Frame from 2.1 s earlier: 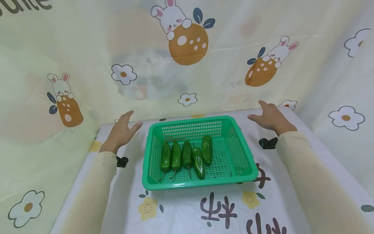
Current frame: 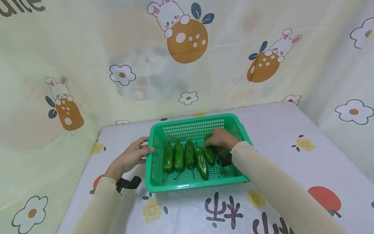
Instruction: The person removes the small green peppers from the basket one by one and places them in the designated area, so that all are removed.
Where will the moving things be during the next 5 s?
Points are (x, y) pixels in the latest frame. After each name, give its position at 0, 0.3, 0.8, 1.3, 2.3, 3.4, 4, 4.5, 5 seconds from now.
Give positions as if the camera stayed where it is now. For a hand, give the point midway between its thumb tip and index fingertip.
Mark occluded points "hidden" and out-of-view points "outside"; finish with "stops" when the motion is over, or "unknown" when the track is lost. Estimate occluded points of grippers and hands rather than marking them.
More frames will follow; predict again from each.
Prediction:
small green pepper: (210, 151) (210, 150) (210, 149) (212, 144) (226, 129) (244, 124) (253, 124) (256, 127) (258, 130)
right hand: (213, 142) (213, 144) (213, 139) (215, 133) (228, 122) (245, 116) (255, 116) (259, 118) (260, 121)

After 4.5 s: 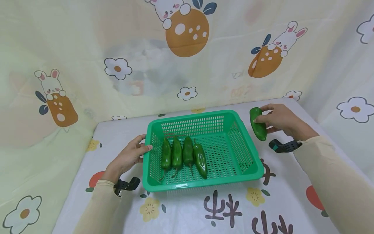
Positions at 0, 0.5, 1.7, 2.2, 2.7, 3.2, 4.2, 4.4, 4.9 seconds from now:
small green pepper: (258, 124) (259, 128) (255, 137) stops
right hand: (261, 116) (262, 119) (259, 128) (258, 130) (258, 131) (259, 127) (233, 111) (225, 114) (209, 125)

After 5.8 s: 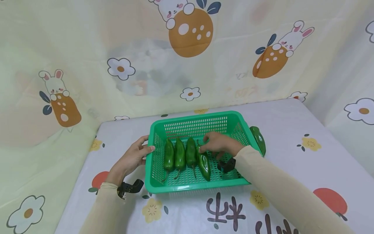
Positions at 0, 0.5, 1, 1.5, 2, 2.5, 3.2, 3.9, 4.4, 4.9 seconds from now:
small green pepper: (203, 163) (204, 164) (209, 162) (209, 159) (209, 154) (212, 150) (225, 138) (238, 131) (251, 128) (260, 129)
right hand: (207, 144) (205, 148) (207, 148) (207, 144) (208, 138) (210, 134) (223, 125) (236, 118) (250, 114) (259, 114)

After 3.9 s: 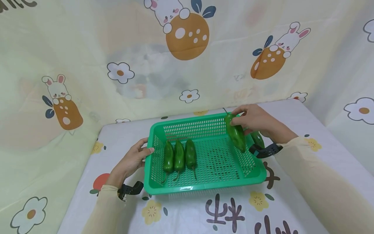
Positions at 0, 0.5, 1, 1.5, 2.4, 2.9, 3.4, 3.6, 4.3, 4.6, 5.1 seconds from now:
small green pepper: (236, 132) (249, 129) (258, 129) (264, 130) (269, 132) (269, 135) (269, 138) (269, 138) stops
right hand: (234, 119) (248, 115) (257, 115) (264, 117) (270, 121) (271, 123) (271, 126) (271, 127) (270, 130) (270, 130) (273, 126)

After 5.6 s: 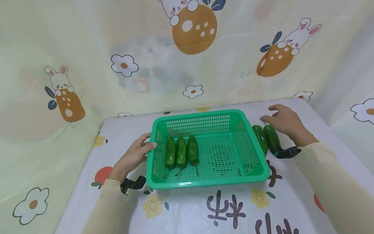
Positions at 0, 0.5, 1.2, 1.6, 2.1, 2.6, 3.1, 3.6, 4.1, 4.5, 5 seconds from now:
small green pepper: (193, 151) (193, 151) (193, 151) (193, 151) (193, 151) (193, 150) (194, 150) (196, 149) (196, 144) (198, 142) (204, 136)
right hand: (269, 114) (246, 105) (212, 115) (203, 123) (198, 133) (197, 136) (196, 139) (197, 138) (197, 134) (199, 132) (204, 126)

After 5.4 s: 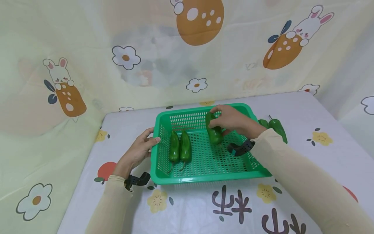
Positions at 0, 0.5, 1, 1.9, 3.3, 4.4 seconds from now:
small green pepper: (214, 129) (221, 126) (231, 123) (249, 116) (280, 115) (290, 122)
right hand: (214, 118) (222, 115) (231, 112) (249, 105) (281, 105) (292, 112)

